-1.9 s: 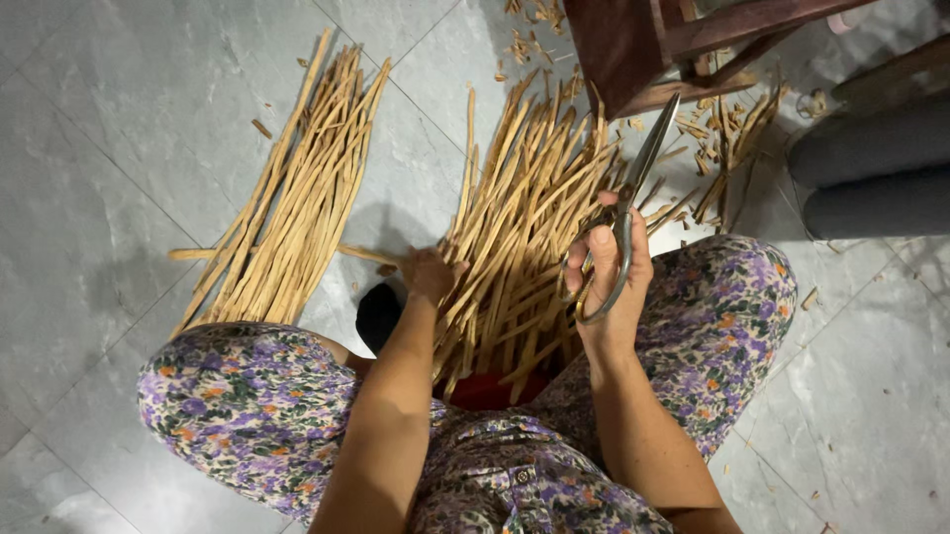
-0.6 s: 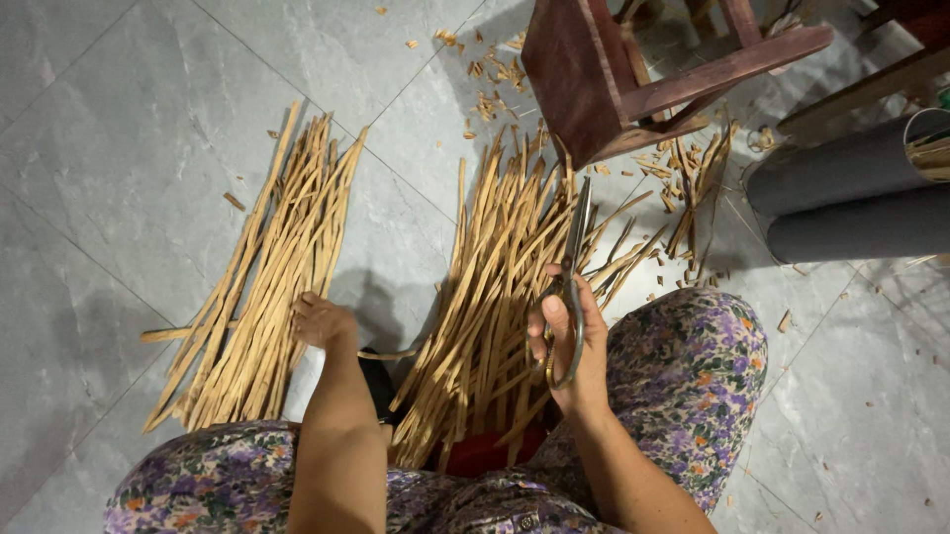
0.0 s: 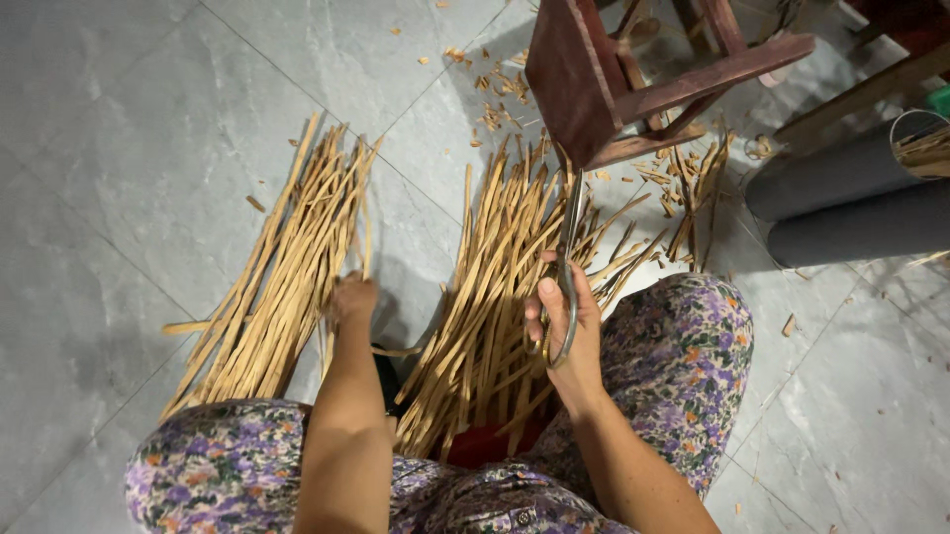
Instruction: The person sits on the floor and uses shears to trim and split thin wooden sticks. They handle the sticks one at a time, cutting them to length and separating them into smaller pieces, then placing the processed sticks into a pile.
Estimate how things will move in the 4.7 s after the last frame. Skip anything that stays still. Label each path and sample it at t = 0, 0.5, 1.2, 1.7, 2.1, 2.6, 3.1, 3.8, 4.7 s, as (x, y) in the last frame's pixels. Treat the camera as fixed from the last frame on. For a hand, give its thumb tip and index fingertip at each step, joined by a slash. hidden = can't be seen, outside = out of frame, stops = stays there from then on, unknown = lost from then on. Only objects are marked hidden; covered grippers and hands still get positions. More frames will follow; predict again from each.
large metal shears: (566, 263) (552, 257) (578, 249) (564, 260) (589, 246) (576, 243) (519, 281) (511, 293) (536, 278)
small bunch of thin tan sticks: (365, 260) (388, 202) (519, 290) (513, 290) (520, 291) (480, 284) (449, 266) (443, 261) (460, 263)
left hand: (368, 280)/(363, 274) (386, 195)/(392, 191) (499, 313)/(498, 313) (498, 306)/(499, 255) (488, 320)/(507, 310) (497, 289)/(507, 281) (463, 273)/(472, 271) (452, 277)/(460, 258) (462, 278)/(476, 267)
right hand: (545, 279)/(543, 258) (528, 274)/(530, 249) (531, 269)/(548, 243) (518, 282)/(535, 241) (537, 275)/(557, 238) (536, 271)/(557, 233) (498, 314)/(503, 267) (493, 322)/(494, 276) (513, 303)/(506, 275)

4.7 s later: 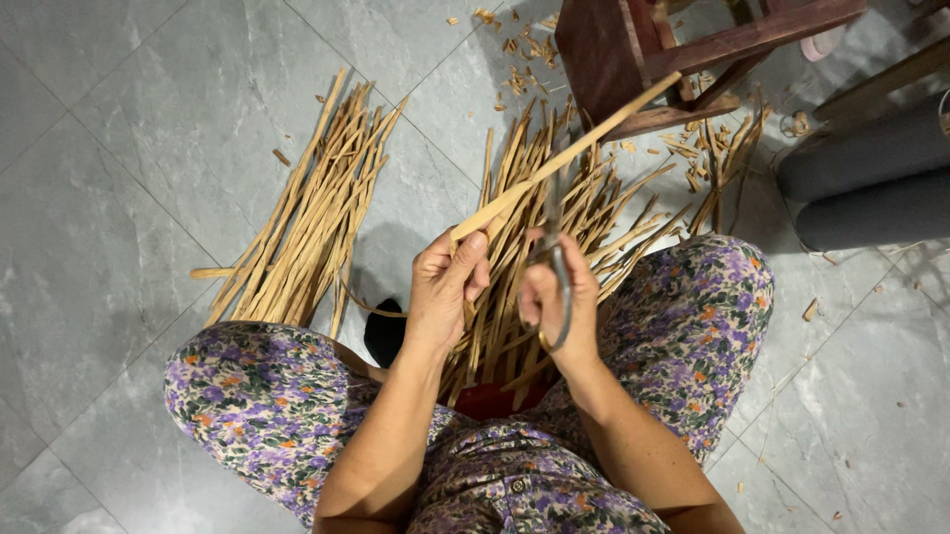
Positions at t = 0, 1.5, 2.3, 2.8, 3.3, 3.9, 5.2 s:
large metal shears: (554, 242) (613, 207) (586, 223) (596, 220) (582, 221) (623, 212) (614, 223)
small bunch of thin tan sticks: (478, 223) (526, 267) (509, 236) (521, 251) (502, 213) (596, 230) (503, 283)
left hand: (480, 237)/(494, 228) (488, 230)/(489, 222) (504, 250)/(506, 231) (519, 263)/(520, 244) (494, 221)/(502, 203) (542, 308)/(547, 248) (511, 317)/(486, 289)
right hand: (529, 264)/(524, 238) (558, 237)/(578, 206) (555, 254)/(571, 208) (566, 252)/(579, 212) (527, 269)/(556, 217) (569, 231)/(584, 201) (584, 234)/(597, 209)

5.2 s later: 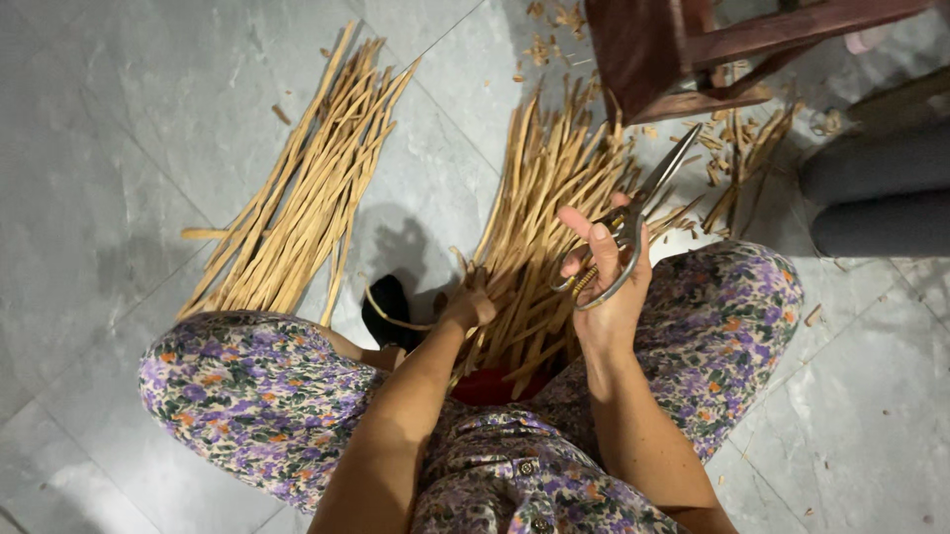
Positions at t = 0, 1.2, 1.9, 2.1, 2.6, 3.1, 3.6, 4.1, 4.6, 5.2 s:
large metal shears: (634, 215) (610, 226) (602, 212) (600, 210) (557, 212) (513, 222) (477, 246) (590, 208) (639, 211) (624, 239)
small bunch of long tan sticks: hidden hidden (340, 186) (351, 169) (449, 146) (488, 163) (460, 137) (446, 187) (494, 226) (484, 224)
left hand: (511, 295)/(487, 264) (357, 260)/(330, 248) (344, 192)/(331, 190) (353, 173)/(337, 163) (462, 145)/(469, 135) (499, 159)/(508, 153) (463, 140)/(474, 139) (459, 189)/(466, 180) (505, 235)/(512, 224) (493, 217)/(511, 215)
right hand: (602, 225)/(616, 198) (577, 238)/(590, 213) (571, 225)/(582, 197) (568, 222)/(580, 194) (516, 231)/(542, 194) (479, 246)/(495, 214) (452, 272)/(466, 241) (557, 239)/(578, 188) (604, 244)/(628, 185) (582, 259)/(603, 218)

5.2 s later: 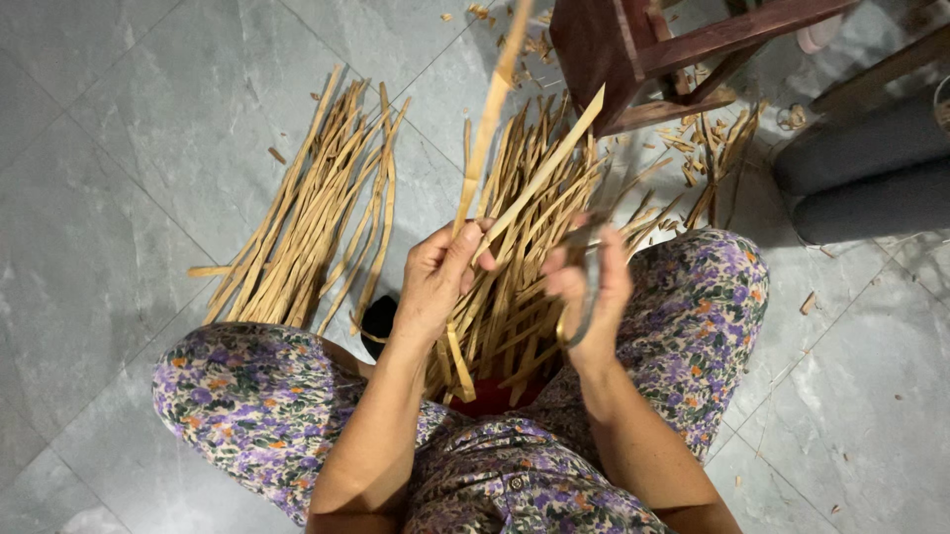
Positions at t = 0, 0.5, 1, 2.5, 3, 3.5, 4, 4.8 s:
large metal shears: (597, 237) (518, 254) (541, 241) (498, 247) (474, 261) (463, 264) (481, 267) (563, 214)
small bunch of long tan sticks: (468, 237) (460, 230) (474, 242) (471, 191) (446, 186) (407, 188) (361, 192) (485, 232)
left hand: (475, 230)/(493, 228) (469, 227)/(482, 211) (488, 237)/(502, 224) (495, 184)/(481, 168) (460, 182)/(462, 172) (422, 172)/(423, 160) (366, 170)/(367, 155) (501, 227)/(501, 213)
right hand: (558, 259)/(576, 220) (492, 287)/(506, 239) (510, 273)/(521, 236) (469, 281)/(491, 230) (454, 304)/(466, 256) (452, 311)/(468, 254) (459, 302)/(475, 249) (533, 248)/(554, 204)

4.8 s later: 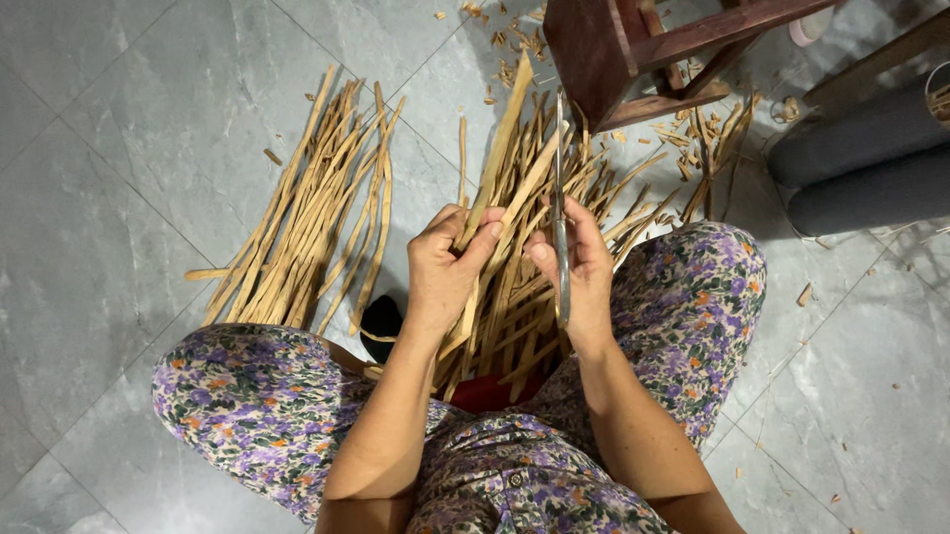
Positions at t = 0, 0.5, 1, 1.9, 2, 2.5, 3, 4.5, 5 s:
large metal shears: (560, 211) (573, 208) (525, 236) (704, 198) (695, 198) (665, 202) (611, 220) (436, 317) (542, 216)
small bunch of long tan sticks: (482, 230) (476, 229) (496, 230) (483, 207) (481, 214) (508, 250) hidden hidden hidden
flat tan stick: (386, 211) (386, 211) (386, 211) (386, 211) (386, 211) (386, 211) (390, 215) (344, 169) (433, 204)
left hand: (498, 225)/(498, 210) (490, 221)/(492, 203) (503, 224)/(518, 211) (482, 220)/(487, 214) (480, 244)/(479, 226) (516, 267)/(505, 259) (406, 268)/(383, 267) (309, 80)/(342, 57) (466, 208)/(487, 235)
right hand: (531, 245)/(551, 201) (536, 244)/(554, 202) (492, 265)/(505, 227) (652, 208)/(689, 186) (645, 208)/(680, 183) (620, 223)/(647, 193) (576, 240)/(597, 215) (429, 341)/(429, 304) (522, 251)/(529, 203)

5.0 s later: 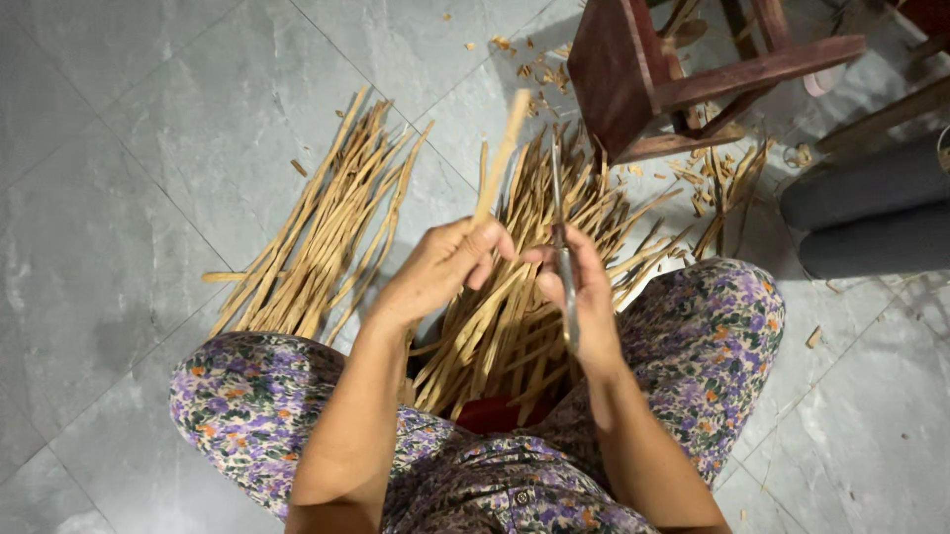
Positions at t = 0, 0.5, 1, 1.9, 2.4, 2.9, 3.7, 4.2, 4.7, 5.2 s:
large metal shears: (561, 242) (603, 245) (634, 235) (624, 235) (647, 244) (620, 257) (578, 259) (534, 246) (464, 315) (551, 254)
flat tan stick: (479, 225) (538, 269) (527, 261) (626, 231) (525, 266) hidden hidden hidden hidden hidden
crooked tan stick: hidden hidden hidden hidden hidden (388, 247) (394, 239) (490, 165) (415, 199) (476, 207)
left hand: (490, 229)/(506, 257) (547, 275)/(538, 311) (539, 262)/(542, 293) (532, 300)/(542, 295) (514, 296)/(502, 297) (407, 258)/(400, 263) (393, 228)/(387, 227) (493, 170)/(507, 163) (405, 80)/(428, 73) (489, 201)/(491, 186)
right hand: (540, 274)/(548, 228) (579, 285)/(585, 234) (594, 262)/(602, 229) (578, 244)/(600, 222) (614, 251)/(638, 233) (588, 266)/(610, 246) (550, 268)/(564, 247) (504, 262)/(524, 235) (443, 319)/(447, 293) (526, 284)/(541, 236)

